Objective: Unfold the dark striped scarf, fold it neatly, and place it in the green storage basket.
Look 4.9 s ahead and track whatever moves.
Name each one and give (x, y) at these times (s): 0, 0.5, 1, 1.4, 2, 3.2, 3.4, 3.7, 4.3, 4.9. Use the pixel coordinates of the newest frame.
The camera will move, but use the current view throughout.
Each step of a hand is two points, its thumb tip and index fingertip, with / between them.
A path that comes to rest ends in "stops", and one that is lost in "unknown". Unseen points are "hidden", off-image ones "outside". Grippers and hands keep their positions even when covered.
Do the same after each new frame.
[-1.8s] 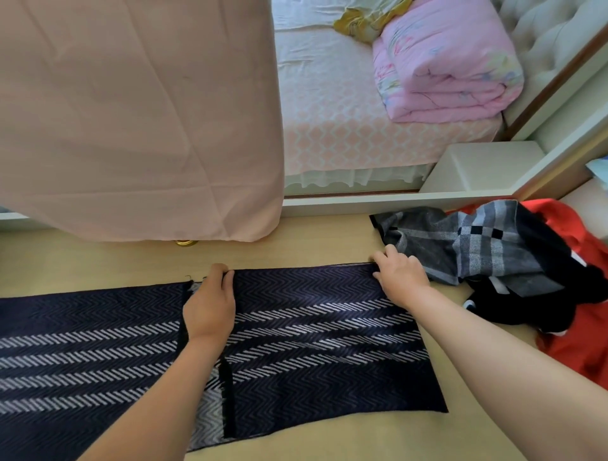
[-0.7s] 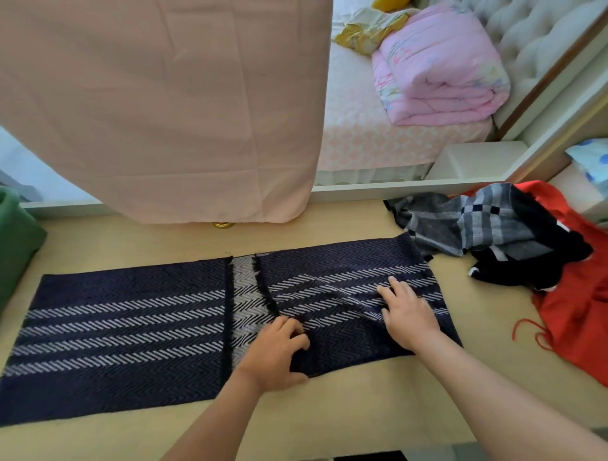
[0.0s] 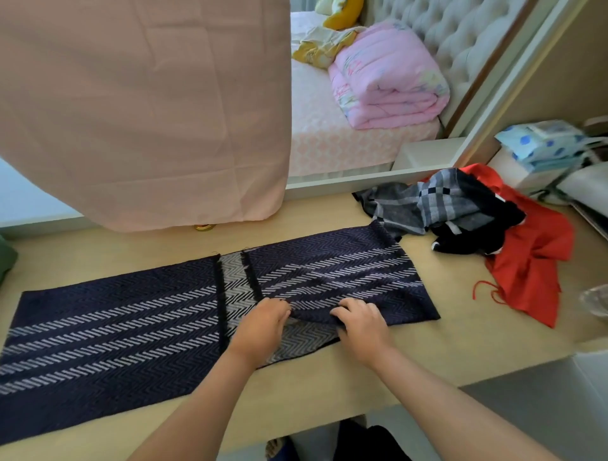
dark navy scarf with white stripes: (237, 309) (235, 310) (244, 309) (248, 310) (245, 306) (202, 312) (182, 319) (175, 325) (179, 322) (182, 322)
left hand: (286, 310)/(282, 322) (286, 336)/(279, 329) (293, 289)/(288, 269) (266, 253)/(261, 250) (315, 264)/(312, 250) (259, 253)/(260, 229) (234, 272)/(236, 248) (234, 279)/(233, 250) (261, 308)/(259, 277) (268, 351)/(273, 350)
right hand: (340, 341)/(333, 322) (370, 323)/(363, 302) (367, 278)/(360, 264) (363, 250)/(360, 231) (407, 273)/(416, 258) (281, 289)/(282, 273) (250, 307)/(253, 289) (236, 326)/(243, 316) (302, 319)/(310, 291) (333, 338)/(323, 332)

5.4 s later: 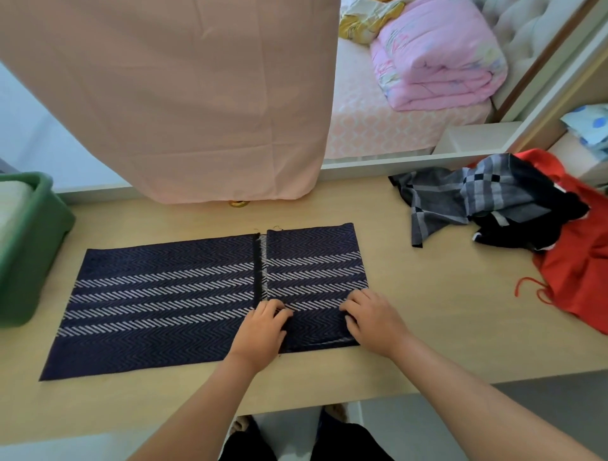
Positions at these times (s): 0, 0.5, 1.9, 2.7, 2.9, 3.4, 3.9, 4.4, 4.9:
dark navy scarf with white stripes: (217, 295) (217, 295) (241, 288) (262, 291) (263, 292) (263, 290) (261, 286) (258, 290) (257, 292)
left hand: (285, 330)/(292, 310) (157, 301)/(163, 282) (193, 273)/(201, 250) (214, 296)/(215, 270) (208, 283)/(209, 260) (201, 267)/(200, 245) (203, 336)/(207, 312) (203, 347)/(214, 320) (172, 329)/(182, 318)
right hand: (348, 317)/(345, 315) (235, 308)/(232, 297) (215, 249)/(220, 242) (247, 277)/(264, 254) (252, 279)/(264, 256) (254, 246)/(262, 224) (240, 348)/(239, 330) (248, 347)/(254, 349) (234, 322)/(242, 290)

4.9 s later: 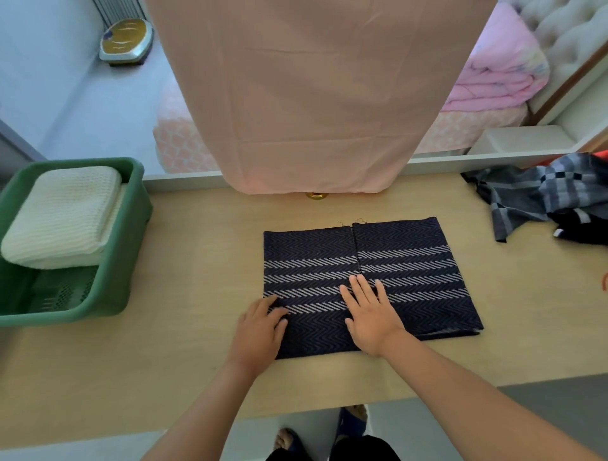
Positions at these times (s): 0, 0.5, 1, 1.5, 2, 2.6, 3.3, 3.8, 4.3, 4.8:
dark navy scarf with white stripes: (362, 283) (360, 284) (398, 286) (433, 275) (429, 276) (426, 279) (424, 280) (423, 279) (426, 278) (433, 286)
left hand: (285, 318)/(285, 308) (273, 283)/(267, 276) (369, 262)/(379, 252) (411, 247)/(418, 238) (416, 285)/(392, 260) (390, 288)/(378, 265) (403, 304)/(394, 287) (410, 277)/(398, 252) (428, 348)/(413, 312) (400, 306)/(405, 302)
right hand: (344, 312)/(345, 281) (323, 299)/(314, 273) (366, 247)/(363, 241) (466, 241)/(456, 227) (474, 280)/(453, 255) (462, 273)/(458, 271) (478, 303)/(473, 283) (435, 283)/(431, 253) (453, 341)/(436, 308) (473, 314)/(462, 308)

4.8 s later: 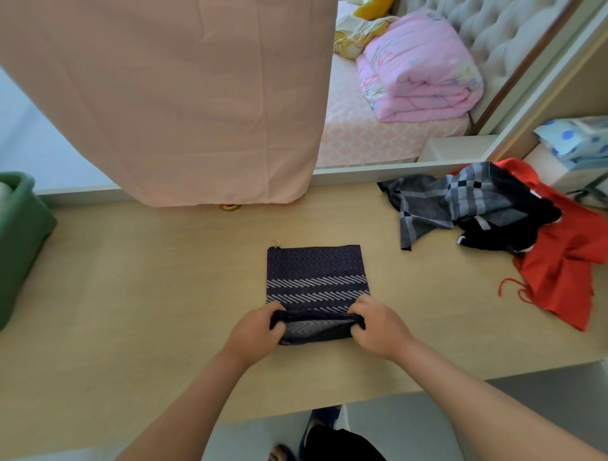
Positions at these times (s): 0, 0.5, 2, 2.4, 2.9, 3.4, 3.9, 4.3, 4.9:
dark navy scarf with white stripes: (317, 297) (319, 287) (328, 262) (329, 259) (322, 259) (280, 275) (172, 331) (154, 334) (76, 337)
left hand: (280, 318)/(286, 313) (286, 305)/(287, 283) (314, 260)/(312, 247) (311, 241)/(304, 244) (324, 282)/(320, 248) (253, 290)/(262, 272) (140, 318)/(137, 299) (139, 365)/(151, 318) (44, 344)/(46, 329)
right hand: (355, 323)/(347, 317) (366, 297)/(352, 274) (344, 256)/(348, 243) (342, 242)/(352, 246) (336, 270)/(333, 249) (314, 285)/(305, 268) (241, 313)/(235, 291) (208, 355)/(187, 311) (147, 330)/(142, 312)

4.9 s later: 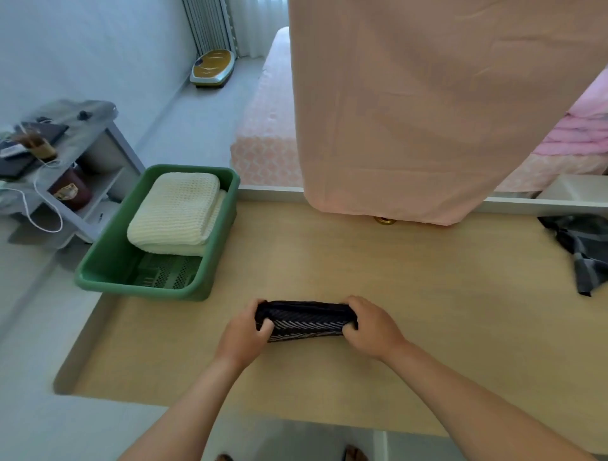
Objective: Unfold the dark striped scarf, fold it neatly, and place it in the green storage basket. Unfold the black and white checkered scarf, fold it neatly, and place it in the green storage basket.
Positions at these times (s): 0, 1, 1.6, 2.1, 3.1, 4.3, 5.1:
dark navy scarf with white stripes: (305, 319) (161, 260) (175, 273) (181, 275) (158, 269) stops
black, grey and white checkered scarf: (584, 245) (584, 245) (584, 245) (584, 245) (584, 245) (584, 245) outside
left hand: (268, 320)/(271, 307) (96, 245)/(109, 243) (134, 263)/(144, 259) (150, 265)/(158, 252) (356, 246)/(353, 247) (599, 272)/outside (589, 280)/(605, 273)
right hand: (349, 325)/(337, 307) (180, 238)/(176, 228) (178, 269)/(174, 259) (177, 274)/(188, 259) (390, 257)/(385, 253) outside outside

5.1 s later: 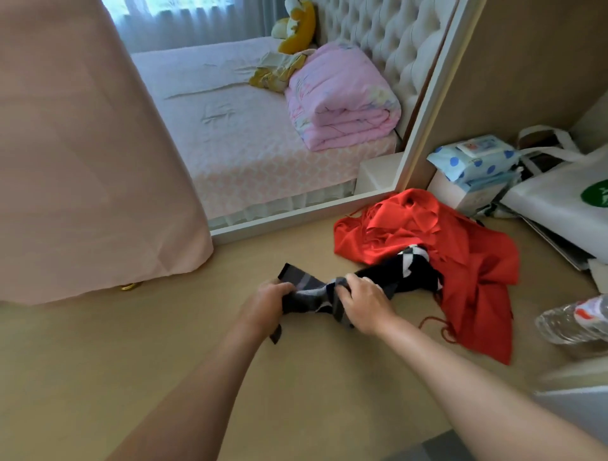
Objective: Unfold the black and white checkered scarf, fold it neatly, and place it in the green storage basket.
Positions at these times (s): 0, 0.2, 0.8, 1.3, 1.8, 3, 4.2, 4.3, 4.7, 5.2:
black, grey and white checkered scarf: (347, 290) (324, 320) (232, 358) (241, 360) (204, 348) (146, 376) (198, 315) (200, 311) (194, 318) (163, 382)
left hand: (282, 305)/(298, 291) (234, 329)/(251, 322) (79, 431)/(113, 424) (148, 368)/(164, 334) (73, 340)/(78, 347) outside (122, 296)/(125, 274) (130, 312)/(136, 287) (145, 401)/(153, 366) (103, 393)/(104, 395)
right hand: (338, 286)/(347, 292) (313, 340)/(311, 332) (179, 415)/(168, 405) (238, 353)/(237, 321) (209, 323)/(215, 332) (74, 418)/(92, 429) (234, 268)/(232, 251) (239, 274)/(228, 249) (223, 342)/(218, 344) (171, 414)/(170, 406)

